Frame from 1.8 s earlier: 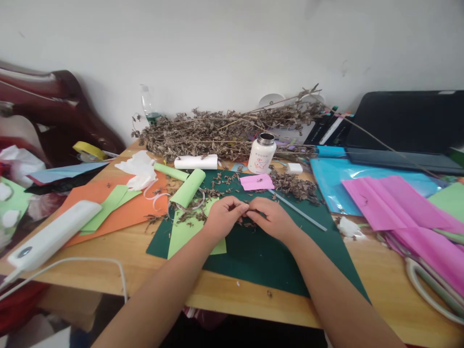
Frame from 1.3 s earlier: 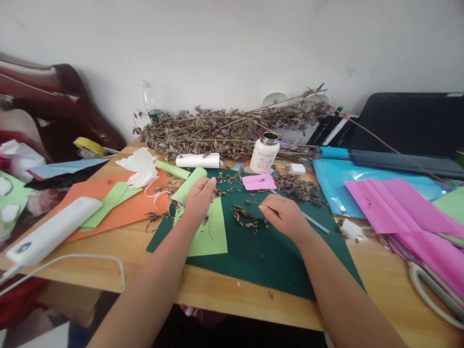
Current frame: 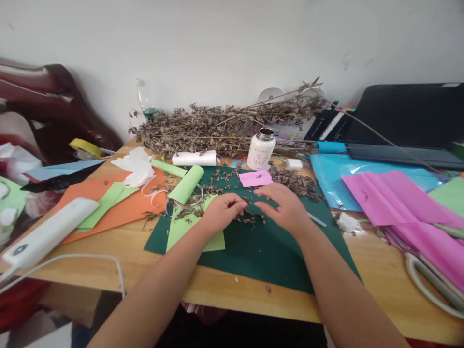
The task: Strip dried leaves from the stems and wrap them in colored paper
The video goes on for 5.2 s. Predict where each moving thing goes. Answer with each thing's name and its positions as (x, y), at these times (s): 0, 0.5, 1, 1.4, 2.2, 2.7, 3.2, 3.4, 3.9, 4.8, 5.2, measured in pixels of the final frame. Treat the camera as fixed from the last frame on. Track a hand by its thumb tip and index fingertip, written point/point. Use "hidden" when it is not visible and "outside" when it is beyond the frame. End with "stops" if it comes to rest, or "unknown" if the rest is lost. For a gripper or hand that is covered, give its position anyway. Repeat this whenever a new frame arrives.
left hand: (245, 202)/(242, 212) (228, 186)/(232, 183) (225, 185)/(227, 193) (231, 189)/(232, 194) (214, 179)/(215, 176) (237, 196)/(239, 195) (245, 211)/(250, 201) (243, 205)/(246, 208) (233, 193)/(232, 198) (241, 203)/(243, 204) (244, 206)/(250, 202)
right hand: (259, 202)/(255, 196) (309, 176)/(310, 159) (253, 215)/(255, 215) (256, 208)/(256, 210) (260, 216)/(259, 212) (258, 210)/(257, 211) (256, 209)/(251, 207) (254, 209)/(249, 207) (258, 206)/(255, 207) (254, 208)/(256, 207) (254, 208)/(253, 211)

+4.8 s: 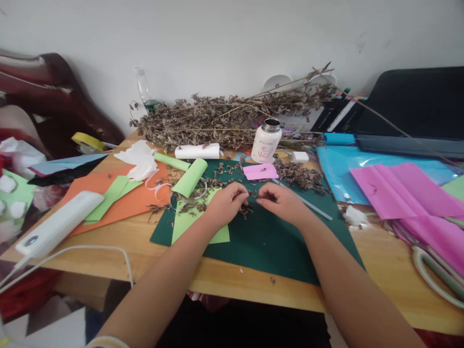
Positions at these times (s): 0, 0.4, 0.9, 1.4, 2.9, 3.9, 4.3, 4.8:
left hand: (246, 196)/(247, 197) (248, 199)/(254, 195) (247, 194)/(246, 200) (255, 205)/(252, 197) (251, 200)/(247, 198) (245, 191)/(240, 190) (243, 191)/(243, 191) (246, 195)/(244, 195)
right hand: (259, 201)/(261, 200) (259, 201)/(257, 205) (265, 197)/(268, 205) (257, 200)/(260, 210) (260, 203)/(261, 205) (249, 191)/(247, 191) (245, 195)/(248, 195) (250, 196)/(250, 197)

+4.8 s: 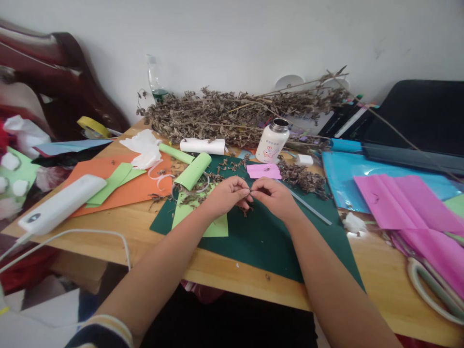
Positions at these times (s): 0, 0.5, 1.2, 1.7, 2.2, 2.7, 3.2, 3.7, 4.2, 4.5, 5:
dried leafy sprig: hidden hidden hidden (245, 203) (244, 206) (248, 199) (248, 192) (250, 189) (238, 183) (239, 178) (248, 187)
left hand: (248, 191)/(246, 191) (246, 191)/(247, 194) (246, 187)/(240, 191) (244, 187)/(245, 186) (247, 227)/(248, 197) (239, 202)/(246, 204) (243, 190)/(247, 183) (236, 185)/(237, 191) (234, 182)/(236, 187) (235, 181)/(236, 189) (244, 191)/(242, 197)
right hand: (252, 193)/(252, 194) (251, 193)/(251, 191) (247, 195)/(244, 187) (327, 167)/(325, 171) (306, 171)/(303, 175) (254, 202)/(249, 202) (257, 197)/(252, 193) (264, 194)/(260, 194) (270, 188)/(269, 183) (313, 174)/(312, 172) (248, 191)/(247, 190)

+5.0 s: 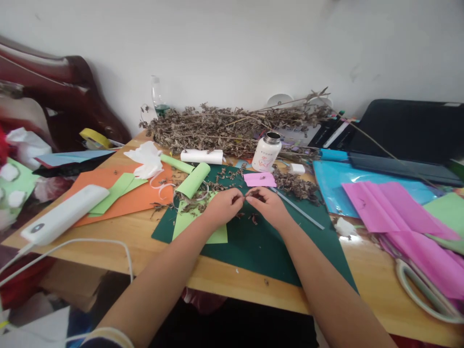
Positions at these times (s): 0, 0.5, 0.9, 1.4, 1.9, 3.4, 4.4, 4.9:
left hand: (242, 199)/(241, 205) (245, 200)/(244, 206) (246, 197)/(245, 204) (246, 198)/(250, 198) (248, 199)/(249, 205) (249, 202)/(244, 211) (249, 200)/(242, 211) unknown
right hand: (246, 199)/(245, 197) (257, 191)/(258, 192) (281, 182)/(284, 181) (252, 196)/(253, 197) (254, 193)/(255, 195) (249, 206)/(248, 206) (246, 203)/(243, 202) (255, 195)/(254, 197)

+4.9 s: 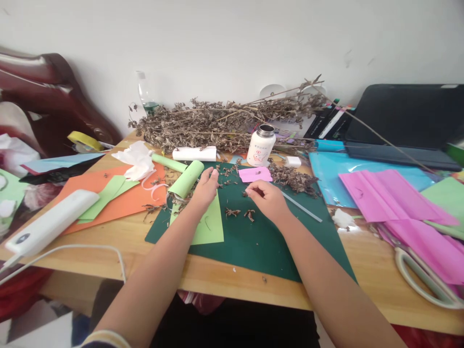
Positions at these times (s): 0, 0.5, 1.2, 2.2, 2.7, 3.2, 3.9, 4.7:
dried leafy sprig: (233, 213) (233, 213) (233, 213) hidden hidden (234, 212) (245, 200) (244, 195)
right hand: (250, 191)/(249, 194) (240, 202)/(236, 200) (254, 189)/(253, 192) (237, 206)/(238, 200) (258, 188)/(253, 190) (265, 188)/(263, 191) (248, 202)/(247, 207) (254, 193)/(252, 189)

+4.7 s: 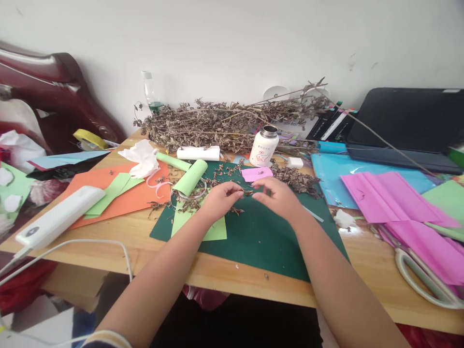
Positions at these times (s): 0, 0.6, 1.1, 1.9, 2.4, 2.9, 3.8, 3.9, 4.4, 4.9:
left hand: (243, 193)/(243, 195) (239, 187)/(237, 190) (242, 190)/(240, 191) (250, 198)/(244, 196) (250, 195)/(243, 193) (241, 185)/(240, 188) (243, 195)/(242, 198) (242, 191)/(240, 195) (247, 194)/(243, 199) (227, 176)/(225, 181)
right hand: (258, 192)/(255, 187) (265, 188)/(265, 189) (256, 195)/(255, 196) (251, 196)/(248, 198) (262, 188)/(262, 192) (275, 180)/(270, 178) (248, 203)/(248, 200) (249, 201)/(248, 199) (244, 202)/(244, 195) (249, 197)/(251, 203)

